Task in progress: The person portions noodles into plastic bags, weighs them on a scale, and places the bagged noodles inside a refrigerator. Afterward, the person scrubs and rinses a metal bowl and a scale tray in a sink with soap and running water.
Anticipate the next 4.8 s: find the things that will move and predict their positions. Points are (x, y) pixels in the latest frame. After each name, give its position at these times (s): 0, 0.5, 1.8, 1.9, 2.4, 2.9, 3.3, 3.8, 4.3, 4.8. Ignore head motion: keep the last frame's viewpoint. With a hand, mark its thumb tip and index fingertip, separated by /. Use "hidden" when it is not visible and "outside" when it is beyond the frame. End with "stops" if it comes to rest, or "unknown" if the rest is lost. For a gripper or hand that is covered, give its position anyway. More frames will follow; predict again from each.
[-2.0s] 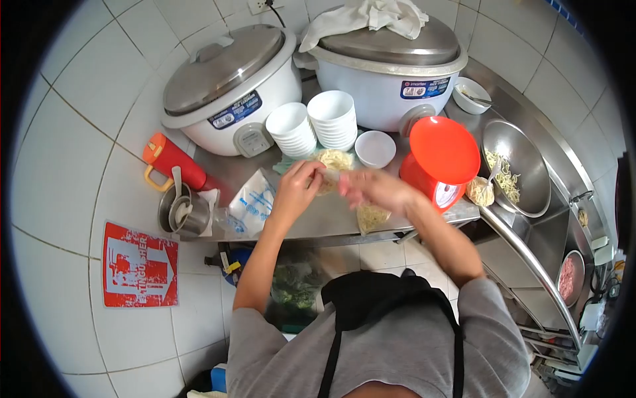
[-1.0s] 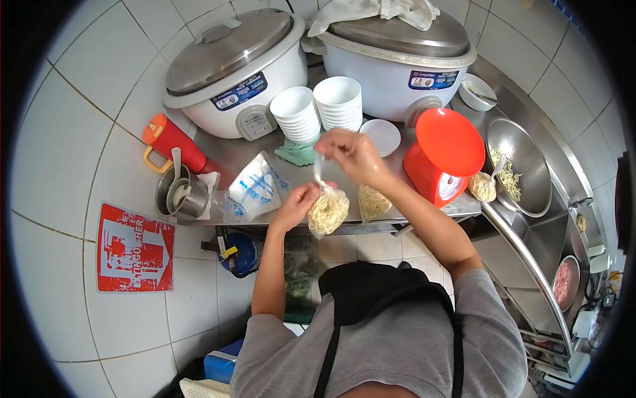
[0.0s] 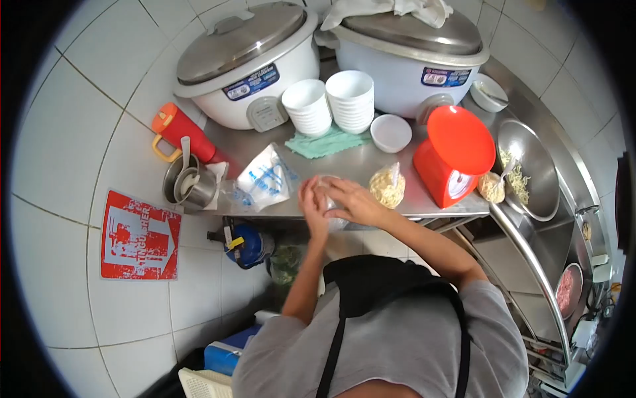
clear bag of noodles: (331, 204) (333, 193) (342, 187) (344, 186) (337, 190) (342, 193) (342, 193) (346, 190) (350, 188) (342, 195)
left hand: (320, 189)/(315, 179) (324, 179)/(320, 174) (332, 169)/(332, 161) (332, 167)/(331, 162) (334, 169)/(333, 164) (347, 184)/(346, 173) (349, 183)/(346, 177) (340, 170)/(339, 168) (354, 173)/(352, 170) (348, 181)/(345, 172)
right hand: (329, 204)/(326, 181) (333, 162)/(328, 152) (311, 161)/(315, 159) (321, 163)/(319, 154) (324, 154)/(325, 171) (344, 199)/(345, 188) (363, 163)/(360, 172) (344, 159)/(337, 160) (349, 155)/(341, 153) (358, 182)/(372, 187)

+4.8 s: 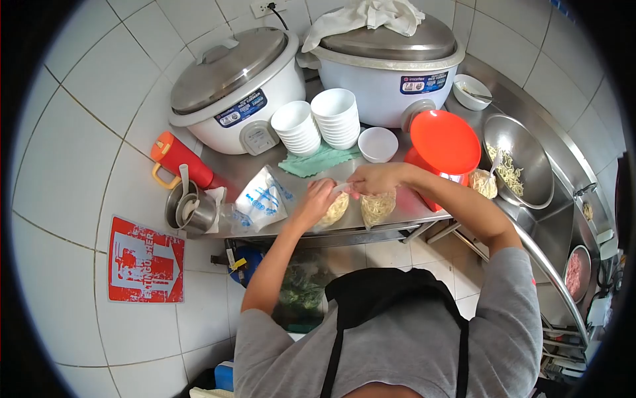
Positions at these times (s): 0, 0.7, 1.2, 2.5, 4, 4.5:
clear bag of noodles: (334, 208) (351, 233) (331, 205) (334, 197) (347, 185) (361, 192)
clear bag of noodles: (378, 206) (378, 206) (378, 206) (378, 206) (367, 187) hidden
clear bag of noodles: (482, 183) (482, 183) (482, 183) (482, 183) (450, 207) (386, 195)
left hand: (339, 194)/(336, 186) (330, 212)/(334, 205) (319, 183)/(322, 182) (326, 193)/(319, 184) (363, 194)/(337, 177) (375, 200)/(355, 184)
right hand: (347, 194)/(361, 198) (336, 200)/(332, 204) (334, 187)/(333, 179) (368, 175)/(367, 168) (452, 220)/(464, 203) (380, 205)/(391, 182)

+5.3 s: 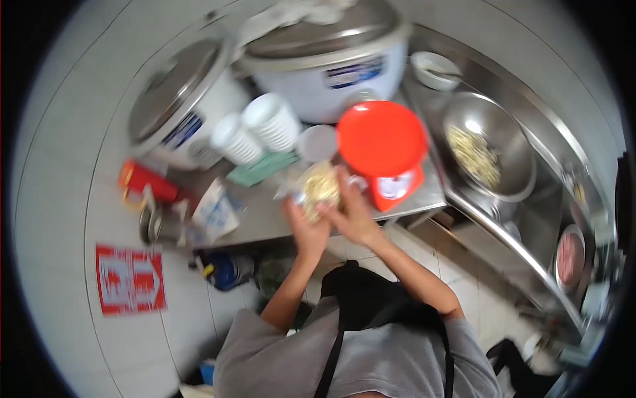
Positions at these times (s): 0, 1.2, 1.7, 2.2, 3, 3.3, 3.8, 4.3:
clear bag of noodles: (318, 189) (298, 201) stops
clear plastic bag: hidden hidden hidden hidden (234, 217) (349, 227) (488, 180) (507, 140)
left hand: (330, 203)/(300, 189) (207, 235)/(201, 234) (197, 202)/(194, 199) (198, 206)/(193, 213) (162, 205)/(161, 212) (354, 252)/(327, 235) (482, 185)/(474, 183) (512, 152)/(517, 141)
right hand: (321, 207)/(344, 169) (289, 244)/(287, 235) (268, 255)/(268, 249) (241, 221)/(235, 213) (334, 204)/(337, 201) (351, 255)/(359, 229) (511, 179)/(507, 174) (506, 141)/(504, 130)

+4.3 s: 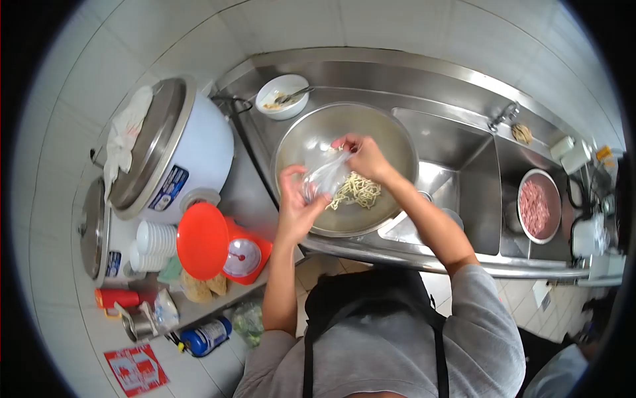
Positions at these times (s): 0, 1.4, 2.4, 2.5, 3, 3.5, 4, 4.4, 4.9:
clear plastic bag: (326, 171) (323, 152) (326, 158) (328, 158) (332, 147) (322, 130) (314, 130) (322, 140) (319, 145)
loose yellow noodles: (357, 190) (355, 212) (329, 169) (330, 167) (338, 154) (327, 145) (318, 148) (323, 151) (321, 158)
left hand: (322, 194)/(318, 180) (313, 172)/(311, 149) (319, 146)/(319, 143) (322, 144)/(322, 144) (311, 154)/(310, 134) (311, 134)/(299, 104) (305, 139)/(293, 110) (312, 149)/(300, 118) (309, 154)/(298, 124)
right hand: (341, 162)/(335, 148) (355, 208)/(345, 203) (345, 138)/(343, 121) (340, 158)/(343, 148) (340, 134)/(333, 129) (363, 164)/(361, 158) (340, 205)/(338, 198) (353, 201)/(350, 195) (372, 227)/(368, 224)

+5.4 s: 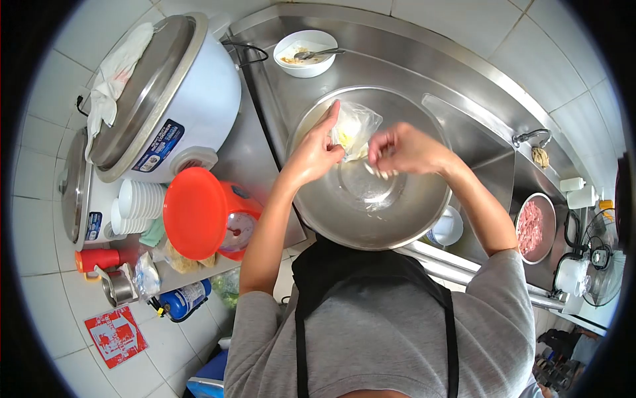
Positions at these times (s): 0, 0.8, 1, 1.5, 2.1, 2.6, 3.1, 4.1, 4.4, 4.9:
clear plastic bag: (354, 129) (350, 131) (349, 133) (343, 161) (360, 154) (347, 194) (365, 150) (360, 167) (355, 155) (349, 139)
loose yellow noodles: (348, 136) (345, 137) (345, 140) (345, 176) (359, 175) (343, 200) (368, 142) (360, 169) (352, 156) (339, 138)
left hand: (339, 153)/(335, 109) (335, 149)/(330, 102) (334, 156)/(330, 107) (331, 128)/(308, 82) (359, 144)/(368, 149) (371, 165)/(366, 175) (370, 174)/(369, 164) (347, 142)/(351, 138) (341, 143)/(340, 141) (350, 154)/(346, 151)
right hand: (381, 169)/(376, 164) (377, 216)/(373, 215) (383, 184)/(372, 182) (332, 140)/(337, 123) (353, 112)/(354, 103) (372, 178)/(344, 142) (406, 152)/(416, 168) (364, 154)/(359, 143) (355, 172)/(355, 162) (360, 157)/(357, 153)

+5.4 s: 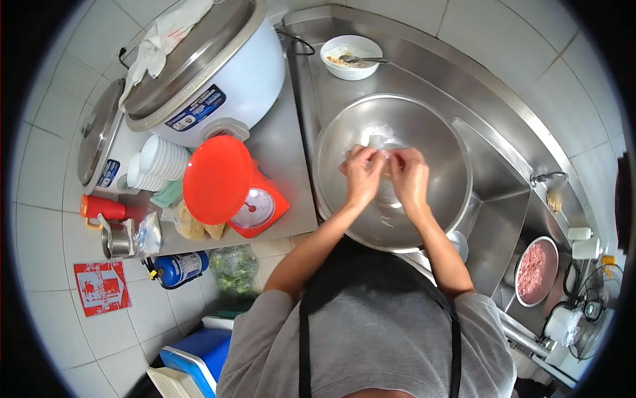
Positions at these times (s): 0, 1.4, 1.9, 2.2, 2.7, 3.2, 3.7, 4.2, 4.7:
clear bag of noodles: (190, 226) (190, 226) (190, 226) (190, 226) (178, 238) (218, 274) (450, 372) hidden hidden
clear plastic bag: (384, 159) (394, 169) (385, 212) (287, 272) (183, 213) (212, 305) (413, 390) (543, 397) hidden
loose yellow noodles: hidden hidden (386, 219) (289, 276) hidden hidden hidden hidden hidden
left hand: (384, 153)/(379, 155) (401, 167)/(396, 161) (386, 201)/(384, 206) (279, 264)/(280, 246) (163, 215)/(176, 210) (221, 271)/(231, 249) (422, 378)/(451, 354) unknown
right hand: (394, 157)/(395, 155) (406, 154)/(403, 154) (403, 169)/(400, 164) (326, 231)/(328, 214) (175, 231)/(190, 200) (208, 310)/(214, 278) outside unknown

